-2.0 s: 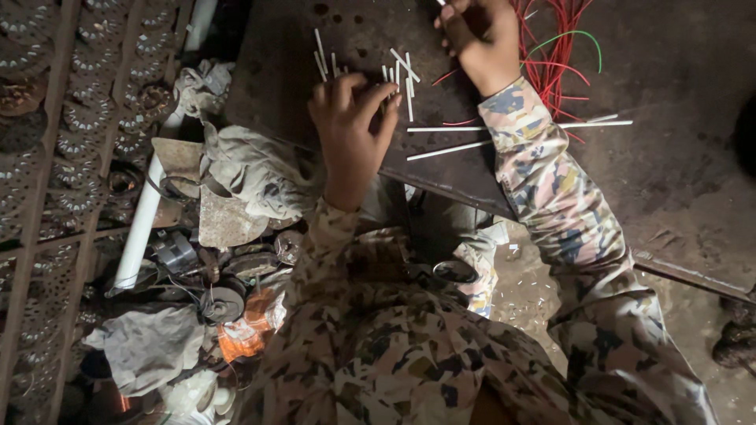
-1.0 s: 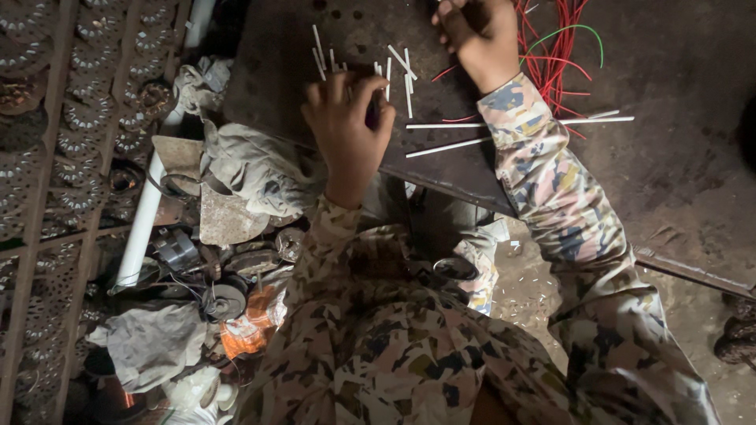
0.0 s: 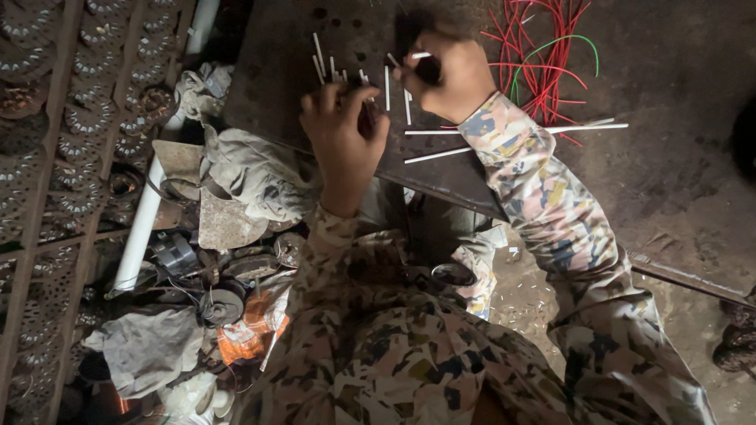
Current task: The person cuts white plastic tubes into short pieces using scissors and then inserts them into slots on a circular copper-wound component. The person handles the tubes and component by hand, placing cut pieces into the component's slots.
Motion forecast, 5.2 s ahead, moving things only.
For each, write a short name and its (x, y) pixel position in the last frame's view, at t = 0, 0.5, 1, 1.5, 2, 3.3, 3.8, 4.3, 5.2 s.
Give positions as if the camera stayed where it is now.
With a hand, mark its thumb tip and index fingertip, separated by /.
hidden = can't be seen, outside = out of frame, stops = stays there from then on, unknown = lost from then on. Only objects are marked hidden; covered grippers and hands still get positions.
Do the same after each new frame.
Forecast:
bunch of short white tubes: (350, 80) (346, 78) (344, 75) (349, 73) (349, 73) (354, 68) (354, 70) (374, 70) (374, 70)
short white tube piece: (421, 56) (419, 62) (443, 39) (451, 40) (448, 39) (446, 38) (437, 32) (424, 42) (414, 43)
left hand: (378, 112)/(370, 94) (375, 108)/(364, 91) (370, 107)/(367, 82) (418, 103)/(411, 92) (414, 101)/(409, 88) (390, 85)/(384, 73) (379, 87)/(375, 69) (376, 85)/(375, 69) (385, 84)/(384, 66)
right hand: (404, 72)/(416, 60) (410, 79)/(417, 62) (428, 58)/(430, 43) (433, 56)/(439, 46) (432, 57)/(440, 43) (430, 50)/(441, 33) (441, 47)/(439, 26) (435, 54)/(429, 31) (426, 62)/(422, 41)

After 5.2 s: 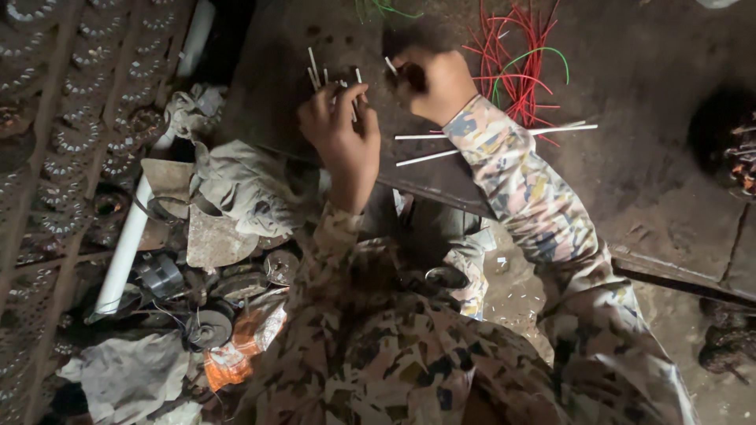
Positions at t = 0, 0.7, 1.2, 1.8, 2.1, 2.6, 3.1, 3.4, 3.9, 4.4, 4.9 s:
metal scissors: (438, 276) (438, 276) (438, 276) (438, 276) (438, 276) (438, 276) (438, 276) (438, 276) (438, 276) (453, 257) (465, 240)
pair of long white tubes: (494, 138) (501, 135) (523, 146) (610, 37) (615, 45) (612, 53) (596, 62) (592, 60) (544, 71) (525, 75) (452, 87)
short white tube piece: (391, 66) (432, 103) (454, 147) outside outside outside outside outside (452, 45) (432, 64) (353, 100)
left hand: (365, 104)/(364, 87) (438, 149)/(441, 137) (450, 152)/(441, 147) outside outside outside outside (542, 8)/outside (449, 53)/(449, 48) (428, 74)/(429, 74) (348, 107)/(352, 102)
right hand: (403, 83)/(398, 64) (455, 107)/(448, 92) (470, 148)/(462, 137) outside outside outside (562, 6)/(558, 16) (552, 9)/(556, 15) (460, 275)/(453, 252) (449, 280)/(447, 272) (480, 288)/(476, 276)

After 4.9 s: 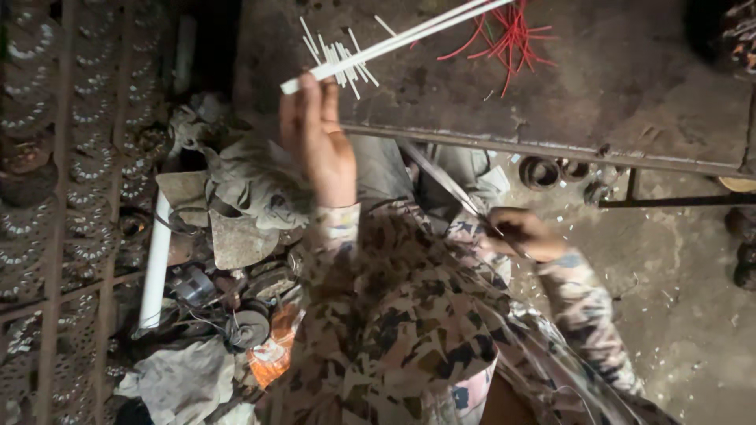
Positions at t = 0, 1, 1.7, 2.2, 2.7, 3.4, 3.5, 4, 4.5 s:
metal scissors: (463, 201) (414, 139) (414, 135) (417, 198) (426, 205) (444, 219) stops
pair of long white tubes: (399, 40) (463, 85) (460, 70) (459, 65) (459, 65) (478, 77) (483, 95) (469, 98) (465, 110)
short white tube piece: (305, 80) (383, 107) (385, 97) (328, 98) (358, 103) (356, 80) (361, 83) (420, 67) (420, 61)
left hand: (301, 89)/(305, 82) (383, 114)/(379, 113) (383, 105)/(381, 103) (333, 104)/(334, 101) (363, 107)/(342, 84) (368, 76)/(342, 54) (371, 78)/(346, 55) (422, 76)/(406, 47) (421, 73)/(410, 44)
right hand: (488, 247)/(482, 235) (397, 201)/(401, 161) (399, 197)/(403, 183) (420, 225)/(425, 217) (448, 244)/(439, 230) (445, 110)/(439, 91) (454, 110)/(448, 89) (442, 75)/(448, 71) (438, 78)/(439, 76)

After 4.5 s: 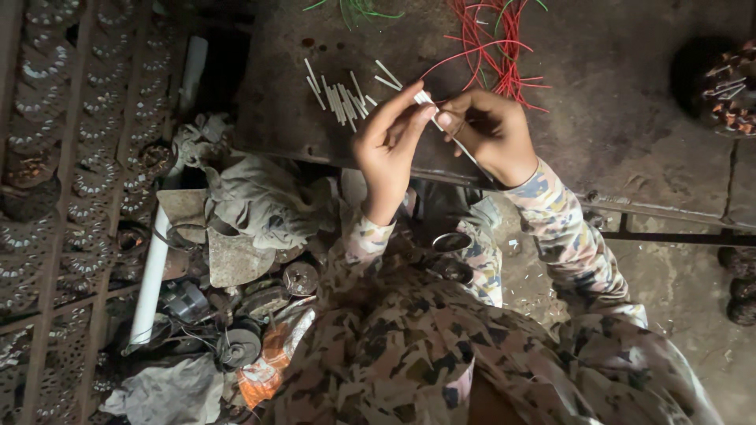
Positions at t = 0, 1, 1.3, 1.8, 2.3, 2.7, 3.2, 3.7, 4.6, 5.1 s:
metal scissors: (444, 253) (444, 253) (444, 253) (431, 256) (440, 199) (417, 164) (411, 159) (412, 160) (434, 212) (447, 241)
pair of long white tubes: (465, 150) (468, 136) (405, 117) (341, 120) (437, 101) (448, 106) (445, 93) (438, 57) stops
short white tube piece: (425, 102) (416, 121) (345, 122) (262, 147) (366, 111) (390, 119) (386, 121) (387, 120) (363, 96) (364, 102)
left hand: (425, 112)/(417, 85) (423, 127)/(421, 113) (350, 125)/(349, 118) (268, 152)/(269, 149) (365, 120)/(367, 112) (390, 127)/(386, 127) (386, 129)/(384, 132) (388, 124)/(387, 127) (369, 94)/(365, 90) (372, 102)/(365, 94)
right hand: (442, 119)/(443, 116) (444, 143)/(450, 133) (456, 252)/(447, 234) (454, 267)/(444, 258) (439, 246)/(429, 216) (396, 222)/(400, 177) (390, 215)/(390, 182) (388, 215)/(389, 200) (460, 268)/(448, 253) (428, 50)/(450, 47)

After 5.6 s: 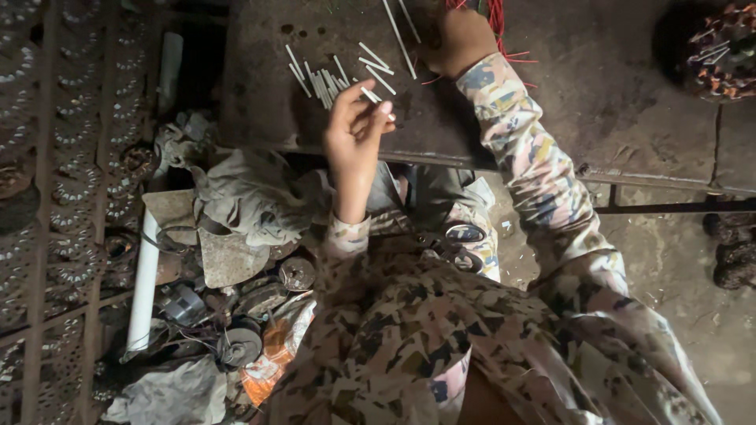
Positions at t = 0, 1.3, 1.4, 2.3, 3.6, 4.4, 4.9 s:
pair of long white tubes: (404, 29) (382, 36) (383, 37) (403, 79) hidden hidden hidden
short white tube piece: (378, 103) (386, 106) (389, 109) (377, 115) (405, 106) (415, 115) (426, 114)
left hand: (386, 106)/(371, 84) (394, 111)/(382, 88) (396, 111)/(384, 88) (386, 117)/(374, 96) (404, 111)/(387, 83) (416, 121)/(408, 94) (423, 123)/(416, 97)
right hand: (419, 50)/(438, 44) (393, 75)/(414, 61) (392, 72)/(410, 66) (441, 81)/(418, 77) (421, 106)/(431, 94) (433, 136)/(438, 118) (439, 136)/(444, 122)

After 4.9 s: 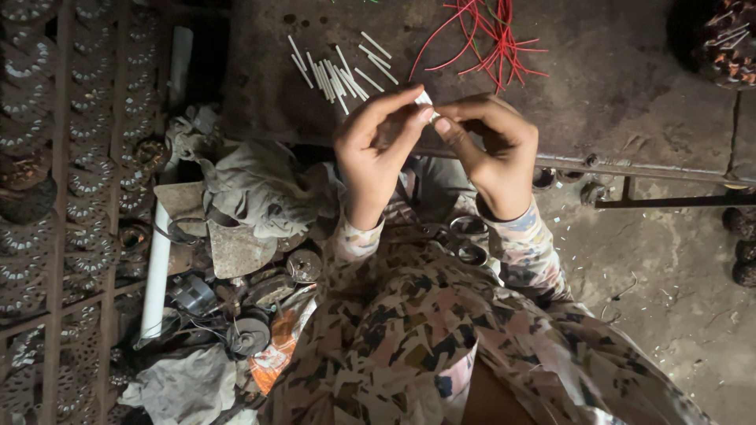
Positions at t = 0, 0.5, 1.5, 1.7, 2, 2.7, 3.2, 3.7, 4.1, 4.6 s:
metal scissors: (459, 238) (459, 238) (452, 232) (443, 239) (455, 235) (419, 160) (415, 154) stops
pair of long white tubes: (437, 119) (443, 120) (323, 102) (324, 104) (313, 99) (429, 110) stops
short white tube piece: (424, 105) (431, 105) (278, 114) (280, 120) (267, 118) (392, 116) stops
left hand: (422, 114)/(414, 89) (428, 110)/(420, 85) (281, 116)/(277, 108) (279, 123)/(273, 114) (269, 120)/(269, 114) (387, 119)/(385, 112) stops
right hand: (438, 127)/(443, 112) (445, 128)/(446, 114) (469, 252)/(454, 233) (469, 261)/(444, 242) (478, 249)/(470, 242) (405, 212)/(407, 182) (394, 210)/(398, 167) (394, 207)/(397, 172) (393, 208)/(395, 171) (394, 208)/(394, 185)

